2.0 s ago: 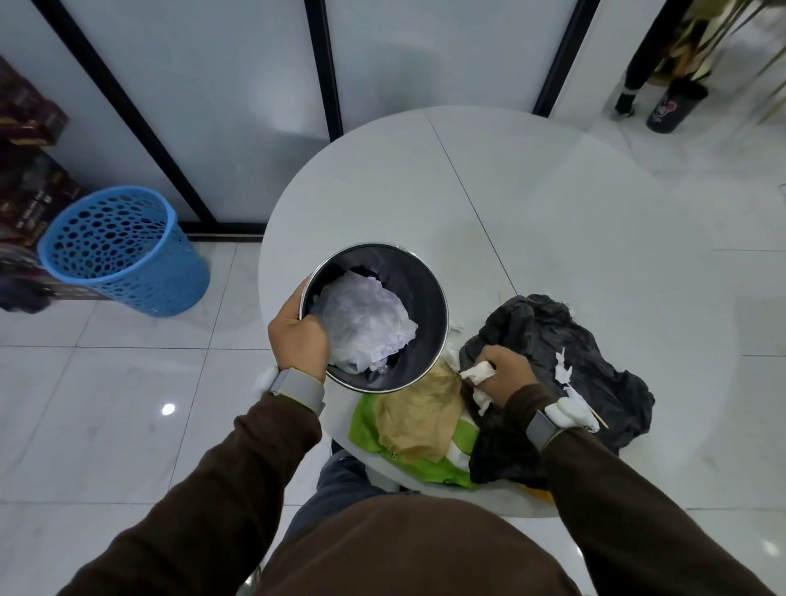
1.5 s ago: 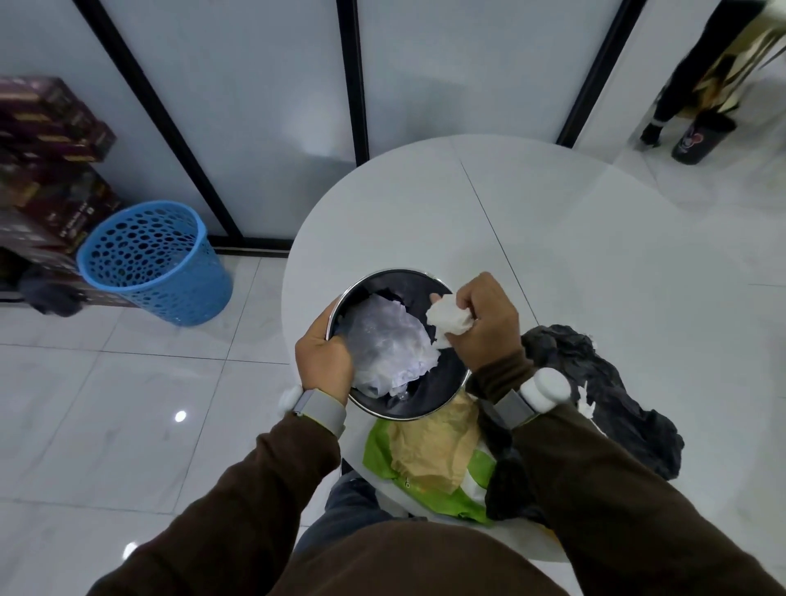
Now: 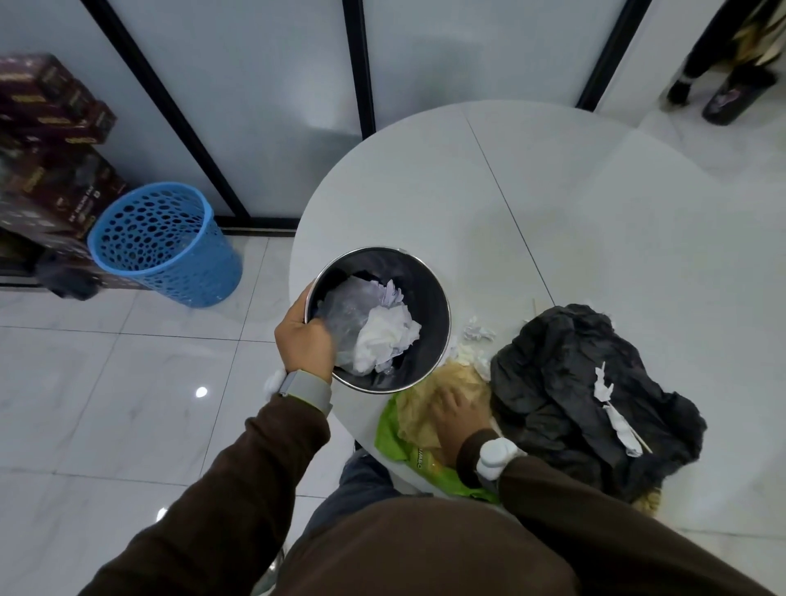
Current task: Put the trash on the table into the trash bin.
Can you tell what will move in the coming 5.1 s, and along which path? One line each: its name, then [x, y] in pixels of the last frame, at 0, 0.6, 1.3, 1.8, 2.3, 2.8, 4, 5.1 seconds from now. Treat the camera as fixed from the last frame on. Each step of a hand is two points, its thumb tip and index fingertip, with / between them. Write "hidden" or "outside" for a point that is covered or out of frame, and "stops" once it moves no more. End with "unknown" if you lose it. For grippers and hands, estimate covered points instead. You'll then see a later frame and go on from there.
small black trash bin with metal rim: [378, 320] [382, 317] [419, 325] [424, 318] [436, 325] [420, 312] [483, 317] [463, 319]
crumpled brown paper: [437, 403] [496, 340] [413, 324] [407, 303] [415, 293] [401, 279] [480, 314] [454, 317]
twisted white tissue with wooden skewer: [615, 412] [615, 412] [615, 412] [615, 412] [615, 412] [615, 412] [612, 378] [620, 324]
left hand: [319, 334]/[322, 286] [323, 328]/[328, 282] [352, 332]/[358, 277] [351, 317]/[357, 266] [354, 315]/[368, 266] [343, 303]/[355, 252] [424, 304]/[439, 260] [403, 312]/[418, 266]
right hand: [426, 449]/[431, 404] [509, 348]/[506, 347] [385, 347]/[396, 342] [383, 345]/[381, 293] [399, 301]/[406, 288] [364, 303]/[382, 270] [580, 384]/[609, 395] [598, 328]/[602, 345]

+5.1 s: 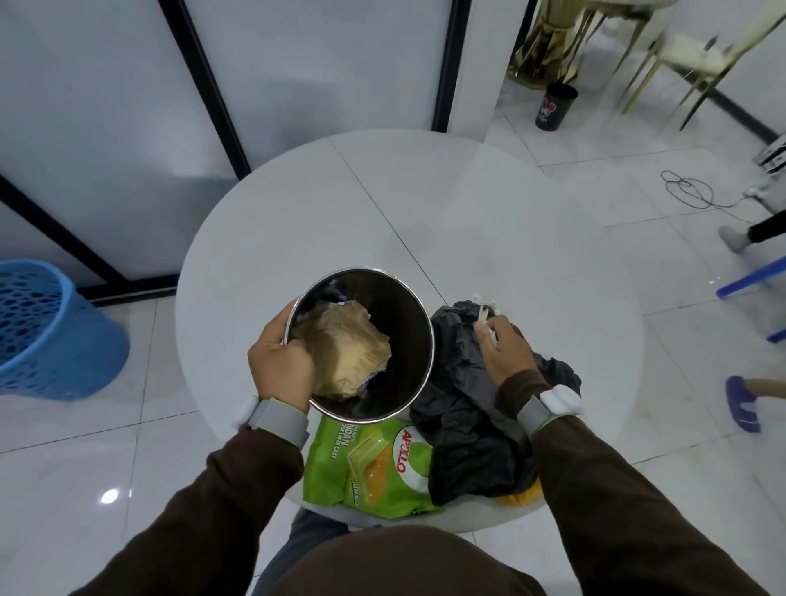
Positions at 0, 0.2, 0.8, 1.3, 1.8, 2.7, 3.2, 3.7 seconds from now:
small black trash bin with metal rim: [359, 345] [358, 349] [340, 352] [333, 346] [330, 344] [315, 346] [292, 347] [281, 342]
crumpled brown paper: [341, 348] [338, 353] [320, 371] [326, 353] [324, 351] [310, 352] [289, 354] [273, 349]
twisted white tissue with wooden skewer: [486, 320] [430, 318] [301, 388] [297, 370] [299, 362] [282, 368] [254, 370] [220, 369]
black plastic bag: [485, 403] [485, 403] [485, 403] [485, 403] [486, 388] [471, 328] [474, 272] [416, 287]
left hand: [300, 353]/[303, 305] [296, 358]/[300, 309] [279, 364]/[276, 318] [273, 361]/[272, 315] [272, 360]/[274, 312] [257, 363]/[253, 317] [237, 365]/[226, 323] [220, 366]/[209, 319]
right hand: [480, 325]/[488, 338] [419, 308]/[429, 319] [308, 362]/[309, 336] [394, 321]/[387, 316] [436, 410]/[482, 372] [474, 312]/[506, 276] [495, 248]/[493, 251] [435, 281]/[437, 282]

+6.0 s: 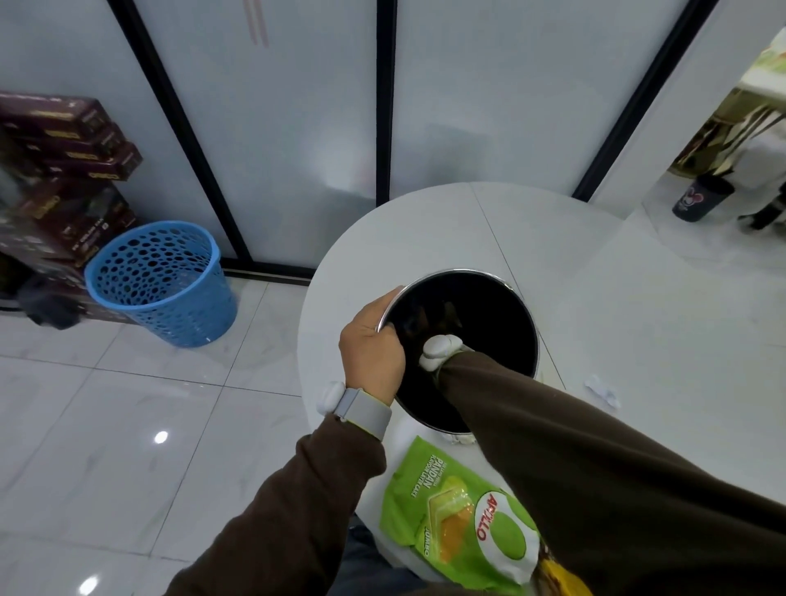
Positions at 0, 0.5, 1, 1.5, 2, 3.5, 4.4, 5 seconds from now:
small black trash bin with metal rim: [459, 351] [450, 338] [454, 334] [450, 328] [442, 331] [433, 348] [439, 350] [446, 357]
black plastic bag: hidden [420, 317] [444, 331] [445, 324] [437, 324] [430, 342] stops
crumpled white paper scrap: [603, 392] [603, 392] [603, 392] [603, 392] [610, 384] hidden [651, 362] [470, 351]
crumpled white paper scrap: [561, 397] [561, 397] [561, 397] [561, 397] [561, 397] hidden [628, 371] [454, 320]
long twisted white paper: [557, 444] [557, 444] [557, 444] [557, 444] [557, 444] [554, 438] [638, 349] [425, 362]
left hand: [384, 330]/[401, 291] [384, 329]/[395, 287] [399, 328]/[408, 291] [400, 320]/[409, 282] [390, 321]/[400, 284] [382, 337]/[391, 297] [386, 342]/[392, 302] [385, 349]/[394, 306]

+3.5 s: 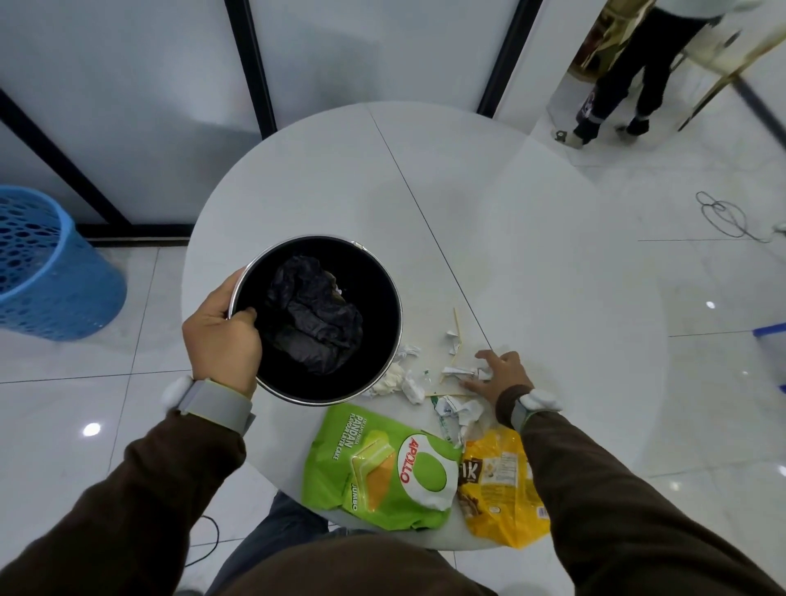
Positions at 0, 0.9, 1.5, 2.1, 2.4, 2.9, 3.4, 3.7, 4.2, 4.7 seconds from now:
small black trash bin with metal rim: [316, 320] [322, 321] [328, 330] [290, 327] [296, 328] [297, 336] [291, 339] stops
black plastic bag: [311, 313] [314, 317] [307, 316] [282, 321] [286, 323] [287, 331] [282, 332] stops
crumpled white paper scrap: hidden [535, 302] [346, 324] [334, 356] [337, 356] [337, 363] [332, 366] [326, 367] stops
crumpled white paper scrap: hidden [522, 305] [337, 283] [311, 294] [317, 296] [318, 305] [312, 308] [307, 309] stops
long twisted white paper: [468, 372] [530, 281] [313, 331] [279, 341] [284, 341] [284, 347] [279, 351] stops
crumpled white paper ball: [459, 410] [459, 410] [459, 410] [459, 410] [449, 407] [465, 389] hidden hidden hidden hidden
small crumpled white paper: [413, 390] [413, 390] [413, 390] [413, 390] [413, 390] [413, 390] [413, 390] [407, 378] [418, 371] hidden
left hand: [252, 318]/[250, 269] [257, 323]/[254, 276] [254, 334]/[251, 283] [222, 339]/[213, 288] [231, 336]/[223, 286] [229, 342]/[221, 293] [224, 345]/[216, 297] [215, 346]/[206, 297] [218, 349]/[213, 302] [220, 348]/[215, 301]
right hand: [460, 383]/[475, 361] [527, 301]/[526, 294] [340, 344]/[329, 292] [461, 363]/[473, 339] [439, 425]/[455, 394] [462, 389]/[465, 387] [422, 376]/[443, 381] [398, 398]/[411, 362] [423, 381]/[415, 371] [389, 395]/[387, 373]

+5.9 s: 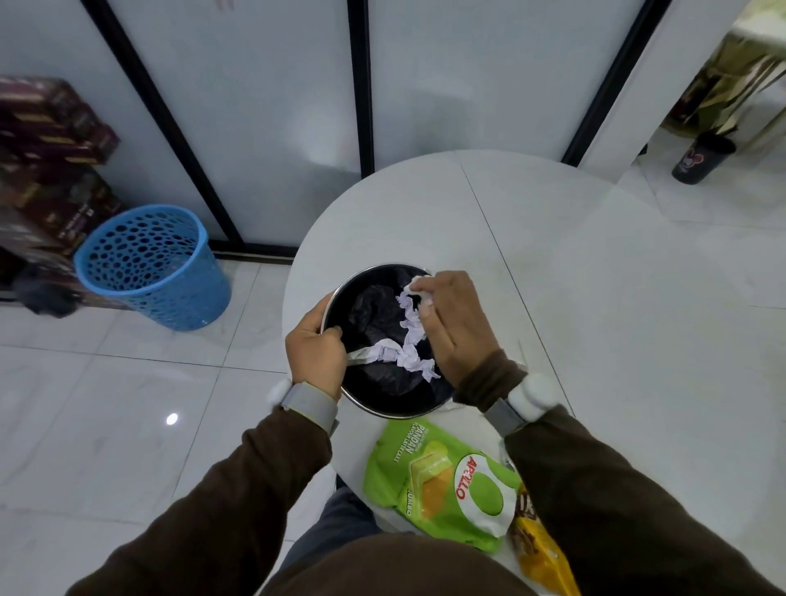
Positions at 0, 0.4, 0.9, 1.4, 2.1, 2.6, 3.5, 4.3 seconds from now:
small black trash bin with metal rim: [395, 340] [382, 339] [371, 324] [357, 325] [376, 317] [380, 318] [427, 347] [434, 366]
black plastic bag: [381, 326] [372, 365] [355, 351] [338, 352] [356, 344] [361, 343] [407, 382] [415, 402]
long twisted white paper: [378, 353] [354, 351] [347, 337] [333, 338] [353, 327] [357, 326] [399, 358] [404, 382]
crumpled white paper ball: [420, 290] [388, 332] [386, 361] [372, 361] [393, 350] [397, 351] [442, 392] [459, 414]
small crumpled white paper: hidden [379, 328] [375, 311] [362, 314] [384, 305] [390, 306] hidden hidden
crumpled off-white tissue: [419, 285] [357, 318] [349, 304] [338, 306] [362, 297] [368, 296] hidden hidden
crumpled white paper scrap: [466, 370] [466, 370] [466, 370] [439, 381] hidden hidden [429, 326] [442, 339]
wooden skewer with small paper scrap: [521, 365] [521, 365] [521, 365] [521, 365] [527, 362] [513, 364] [401, 323] [399, 352]
left hand: [336, 337]/[340, 295] [322, 340]/[327, 297] [315, 325]/[318, 283] [305, 326]/[308, 285] [325, 313]/[331, 276] [331, 310]/[336, 274] [369, 341]/[379, 299] [376, 368]/[379, 325]
right hand: [426, 304]/[414, 290] [397, 330]/[394, 305] [469, 352]/[468, 332] [426, 399]/[433, 374] [515, 365]/[535, 367] [513, 366]/[526, 381] [425, 337]/[420, 306] [546, 362]/[554, 352]

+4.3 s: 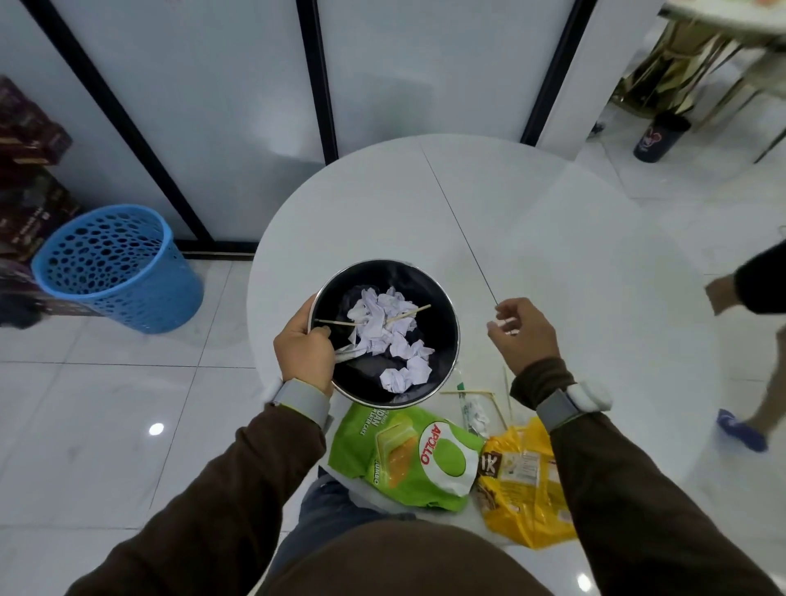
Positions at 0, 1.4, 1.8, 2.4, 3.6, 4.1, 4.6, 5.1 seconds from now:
small black trash bin with metal rim: [383, 333] [356, 333] [354, 333] [352, 334] [321, 335] [321, 340] [319, 336] [302, 341]
black plastic bag: [366, 369] [340, 367] [338, 367] [337, 368] [307, 371] [306, 373] [305, 371] [289, 377]
long twisted white paper: [354, 350] [327, 349] [323, 349] [323, 349] [291, 354] [291, 356] [290, 353] [273, 359]
crumpled white paper ball: [404, 375] [378, 373] [377, 373] [375, 374] [345, 375] [343, 379] [343, 375] [327, 379]
crumpled white paper scrap: [391, 307] [369, 305] [367, 303] [365, 303] [332, 304] [331, 307] [328, 304] [309, 308]
wooden skewer with small paper scrap: [348, 322] [324, 317] [322, 317] [319, 318] [286, 322] [285, 324] [283, 322] [264, 328]
thin wooden skewer: [467, 392] [477, 358] [514, 357] [484, 374] [454, 378] [467, 377] [473, 364] [412, 382]
thin wooden skewer: [507, 387] [507, 387] [507, 387] [496, 374] hidden hidden hidden hidden
clear wrapper with green print: [464, 397] [464, 397] [464, 397] [464, 397] [463, 374] [476, 366] [470, 353] hidden
left hand: [326, 340]/[326, 297] [302, 334]/[302, 296] [300, 334]/[298, 296] [297, 335]/[295, 296] [266, 340]/[262, 300] [265, 343]/[260, 303] [262, 341]/[258, 301] [243, 347]/[236, 308]
right hand: [492, 324]/[499, 314] [485, 372]/[488, 378] [516, 375]/[516, 380] [500, 383]/[506, 386] [459, 385]/[467, 391] [470, 381]/[473, 391] [464, 353]/[467, 356] [415, 374]/[415, 367]

